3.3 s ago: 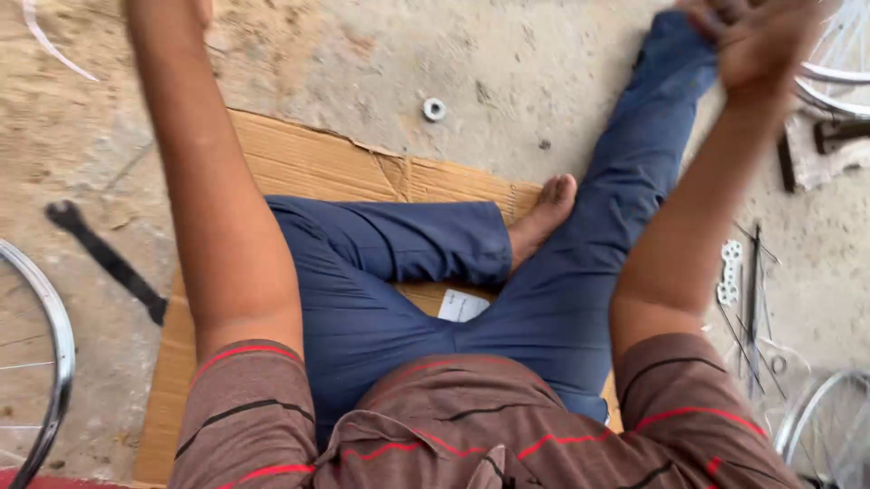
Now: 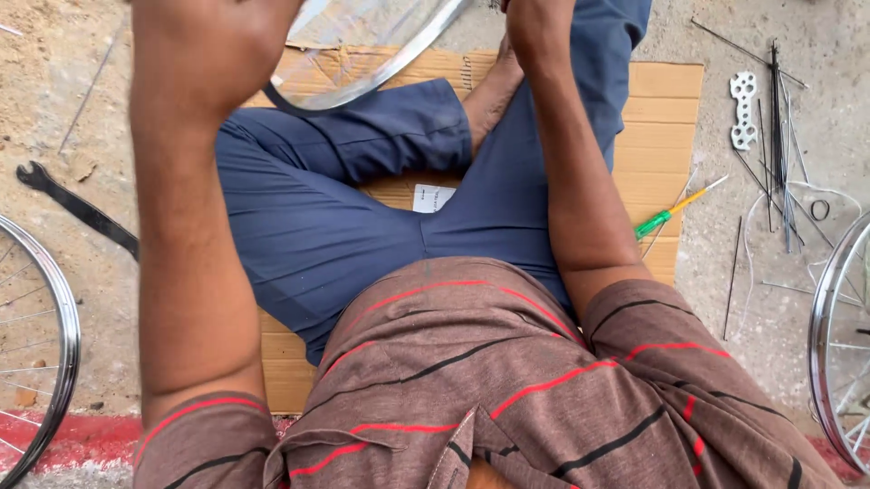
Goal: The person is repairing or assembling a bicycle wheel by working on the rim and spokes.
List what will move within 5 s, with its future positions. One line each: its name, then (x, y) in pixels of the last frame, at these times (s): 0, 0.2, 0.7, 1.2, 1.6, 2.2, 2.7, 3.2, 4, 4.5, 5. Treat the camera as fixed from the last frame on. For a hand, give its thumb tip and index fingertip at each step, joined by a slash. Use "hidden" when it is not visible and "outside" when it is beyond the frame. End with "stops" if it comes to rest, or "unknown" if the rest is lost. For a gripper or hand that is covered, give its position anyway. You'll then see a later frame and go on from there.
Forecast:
chrome spoked bicycle wheel: (360, 41) (328, 35) (381, 34) (463, 6) (545, 13) outside outside outside outside outside outside
round metal spoke key: hidden hidden hidden hidden hidden outside outside outside (393, 26) (477, 19) (574, 10)
left hand: (296, 22)/outside (328, 82)/(307, 30) (360, 44)/(333, 18) (415, 97)/(399, 55) (569, 147)/(637, 2) (527, 49)/outside (398, 45)/outside (356, 49)/outside (380, 81)/outside (502, 145)/(462, 46) (525, 142)/(490, 38)

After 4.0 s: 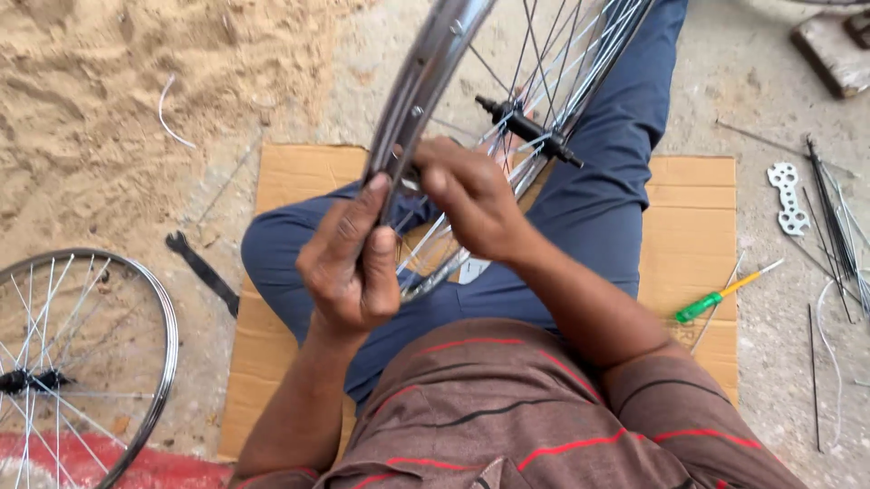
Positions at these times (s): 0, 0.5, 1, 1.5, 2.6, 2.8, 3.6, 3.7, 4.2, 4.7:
chrome spoked bicycle wheel: (510, 122) (516, 129) (531, 115) (528, 91) (486, 129) (461, 156) (460, 144) (464, 149) (455, 146) (443, 140)
round metal spoke key: (412, 177) (469, 168) (531, 158) hidden hidden hidden hidden hidden hidden (466, 268)
left hand: (385, 221)/(379, 176) (462, 255)/(419, 201) (483, 251)/(437, 194) (481, 253)/(456, 195) (419, 226)/(400, 181) (400, 214)/(382, 176) (369, 95)/(381, 92) (376, 96)/(390, 91) (391, 111)/(398, 94) (388, 128)/(370, 81)
right hand: (421, 163)/(401, 168) (455, 236)/(438, 192) (531, 194)/(526, 158) (494, 173)/(469, 160) (434, 233)/(431, 169) (623, 140)/(639, 129) (400, 268)/(372, 257) (400, 269)/(379, 259) (403, 256)/(392, 248) (476, 267)/(473, 266)

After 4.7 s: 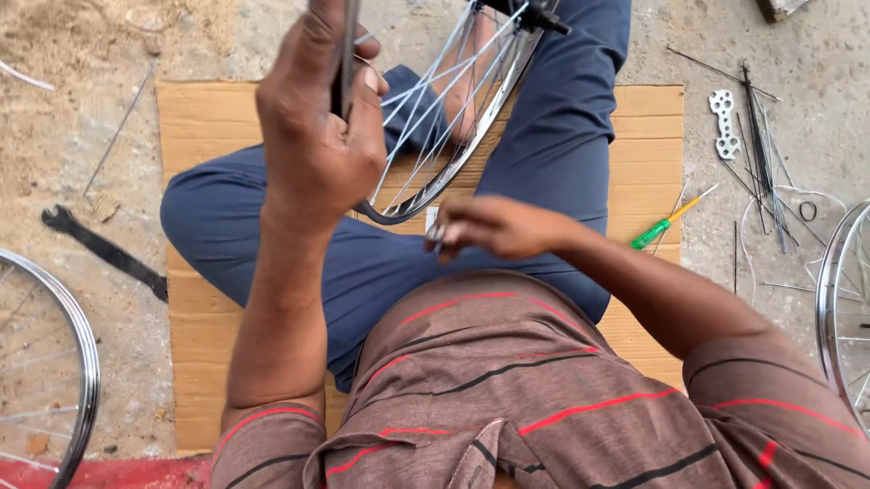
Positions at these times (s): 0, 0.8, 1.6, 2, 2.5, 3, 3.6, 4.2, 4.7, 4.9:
chrome spoked bicycle wheel: (435, 82) (453, 68) (548, 62) (532, 66) (554, 76) (572, 53) (561, 50) (556, 66) (560, 66) (541, 63)
round metal spoke key: (436, 235) (487, 84) (489, 116) (515, 109) (549, 99) (587, 89) (508, 71) hidden hidden hidden
left hand: (359, 66)/outside (413, 174)/(424, 98) (504, 210)/(467, 131) (509, 211)/(454, 125) (510, 208)/(442, 118) (518, 216)/(483, 144) (511, 218)/(467, 148) (514, 210)/(470, 137) (517, 214)/(478, 142) (513, 208)/(467, 135)
right hand: (448, 234)/(442, 233) (460, 125)/(494, 40) (474, 142)/(484, 99) (477, 129)/(497, 92) (538, 164)/(522, 117) (548, 124)/(582, 52) (597, 76)/(519, 43) (584, 47)/(534, 57) (547, 142)/(521, 112) (482, 104)/(510, 70)

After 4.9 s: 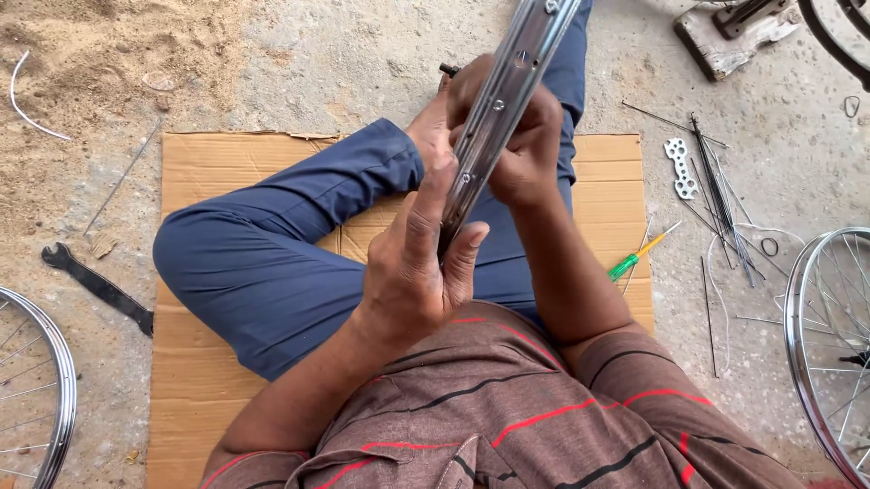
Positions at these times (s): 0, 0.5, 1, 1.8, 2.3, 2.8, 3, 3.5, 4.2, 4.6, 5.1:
chrome spoked bicycle wheel: (503, 102) (505, 98) (496, 110) (517, 99) (513, 100) (511, 77) (524, 85) (491, 102) (500, 78) (491, 76) (497, 95)
round metal spoke key: hidden hidden hidden hidden (547, 109) (491, 112) (468, 114) (469, 117) (469, 122) (455, 137) hidden
left hand: (486, 229)/(440, 162) (483, 229)/(453, 171) (482, 219)/(442, 153) (491, 225)/(481, 169) (468, 227)/(463, 173) (475, 221)/(454, 151) (477, 221)/(449, 148) (469, 215)/(402, 140) (455, 190)/(448, 131) (455, 181)/(452, 124) (471, 202)/(407, 134)
right hand: (456, 137)/(480, 108) (490, 132)/(522, 54) (493, 169)/(500, 102) (521, 161)/(480, 146) (515, 138)/(555, 96) (497, 138)/(463, 106) (431, 141)/(445, 96) (450, 162)/(454, 117) (487, 130)/(461, 114) (437, 142)/(443, 114) (458, 154)/(480, 77)

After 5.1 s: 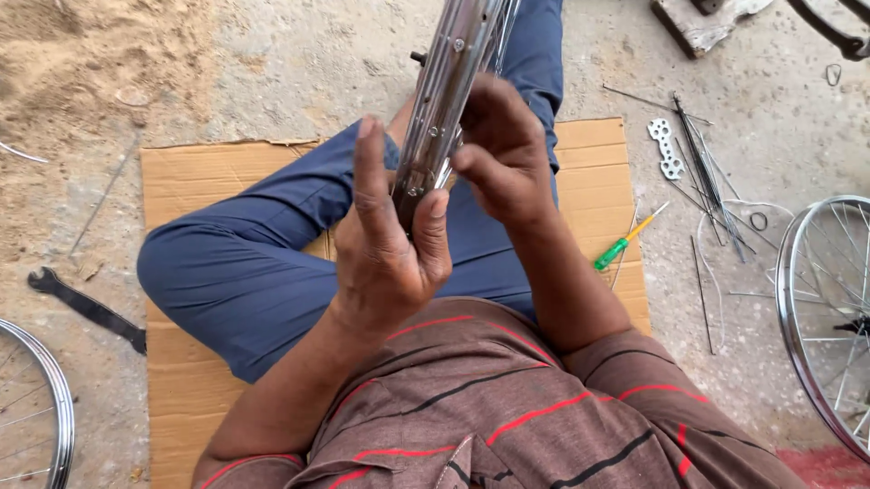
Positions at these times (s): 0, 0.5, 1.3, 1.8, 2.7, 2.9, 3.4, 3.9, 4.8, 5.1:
chrome spoked bicycle wheel: (449, 82) (456, 86) (437, 77) (460, 79) (446, 95) (433, 66) (455, 70) (454, 92) (463, 84) (466, 96)
round metal spoke key: hidden hidden (471, 106) hidden hidden (451, 116) (461, 116) (474, 117) (478, 80) (489, 34)
left hand: (437, 191)/(363, 127) (451, 190)/(381, 131) (411, 212)/(400, 150) (451, 205)/(424, 146) (447, 191)/(394, 126) (410, 200)/(383, 145) (442, 197)/(415, 130) (465, 200)/(367, 132) (427, 206)/(415, 150) (412, 184)/(407, 123)
right hand: (425, 146)/(439, 67) (459, 160)/(449, 82) (446, 127)/(471, 69) (447, 156)/(409, 115) (470, 120)/(465, 95) (462, 136)/(470, 108) (451, 142)/(454, 98) (472, 133)/(451, 88) (464, 96)/(464, 65) (498, 54)/(488, 24)

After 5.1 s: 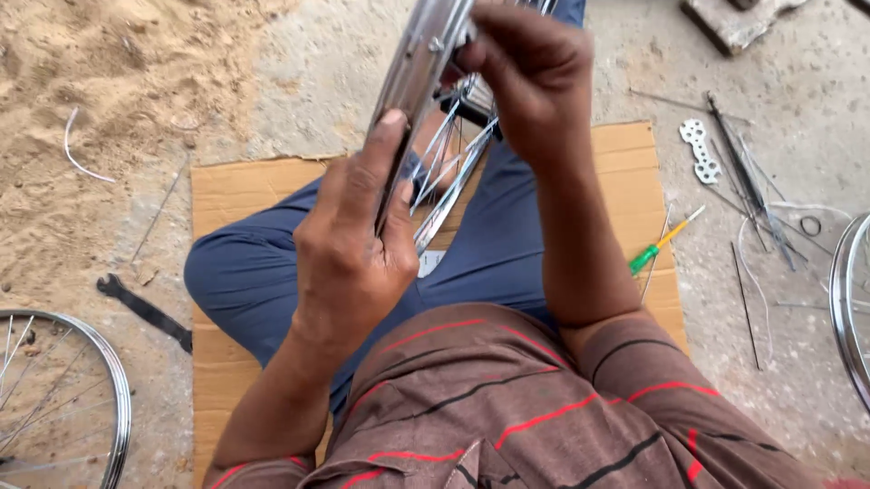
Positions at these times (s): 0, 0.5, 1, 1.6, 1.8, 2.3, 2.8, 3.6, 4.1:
chrome spoked bicycle wheel: (442, 95) (442, 108) (422, 94) (410, 96) (428, 66) (424, 91) (413, 88) (425, 90) (420, 85)
round metal spoke key: (466, 34) (403, 82) (404, 124) (419, 135) (424, 139) (435, 147) (428, 139) (433, 150) (437, 142)
left hand: (399, 183)/(383, 124) (396, 159)/(369, 106) (407, 172)/(371, 118) (429, 185)/(339, 112) (411, 199)/(381, 137) (405, 189)/(378, 152) (404, 181)/(380, 140) (411, 180)/(390, 138) (409, 185)/(387, 142)
right hand: (477, 53)/(464, 24) (404, 97)/(394, 66) (383, 139)/(377, 97) (462, 95)/(416, 83) (469, 99)/(447, 76) (430, 152)/(430, 131) (398, 136)/(408, 97) (395, 144)/(391, 124) (444, 156)/(435, 120)

